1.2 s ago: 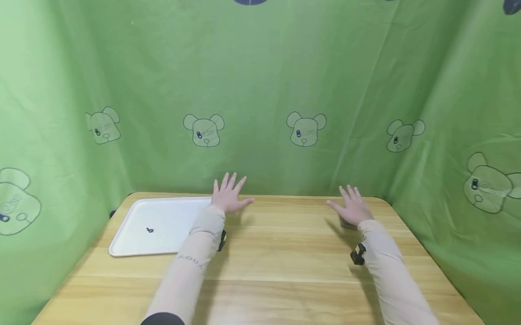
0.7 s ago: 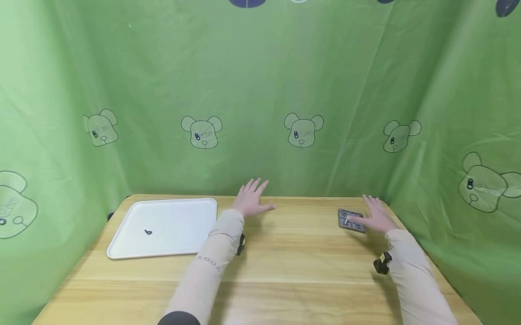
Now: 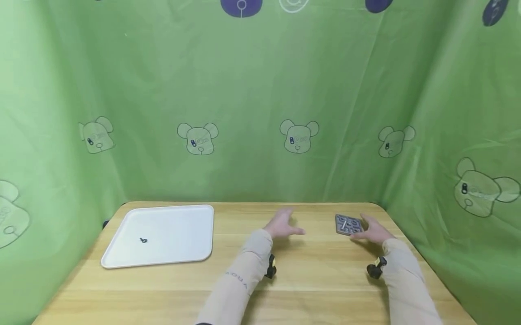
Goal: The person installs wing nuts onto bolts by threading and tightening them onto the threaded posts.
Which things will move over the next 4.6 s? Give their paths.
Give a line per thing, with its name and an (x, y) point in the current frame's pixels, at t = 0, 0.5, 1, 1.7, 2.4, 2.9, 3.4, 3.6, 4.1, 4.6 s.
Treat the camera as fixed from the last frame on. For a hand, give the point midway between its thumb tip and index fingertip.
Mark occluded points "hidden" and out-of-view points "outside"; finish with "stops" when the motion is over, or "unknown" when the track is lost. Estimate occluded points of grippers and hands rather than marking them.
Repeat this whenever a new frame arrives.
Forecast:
gray square threaded base plate: (348, 226) (348, 225) (339, 228) (322, 235) (303, 243) (283, 248) (266, 251) stops
left hand: (312, 218) (325, 227) (329, 230) (326, 233) (308, 240) (289, 245) (272, 249) (270, 249) (251, 226) (185, 206)
right hand: (367, 225) (364, 225) (354, 228) (337, 235) (320, 242) (301, 246) (285, 249) stops

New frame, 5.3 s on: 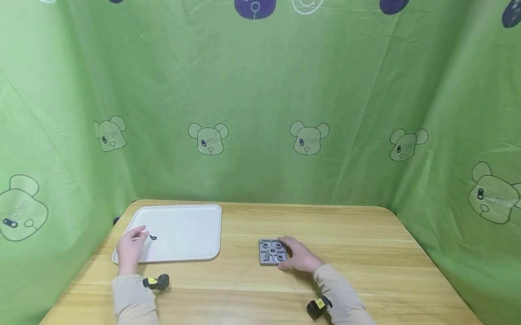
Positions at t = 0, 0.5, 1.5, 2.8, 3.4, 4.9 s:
small black wing nut: (153, 237) (154, 238) (156, 236) (239, 214) (266, 234) (269, 247)
left hand: (159, 228) (164, 234) (165, 234) (248, 213) (275, 232) (278, 245)

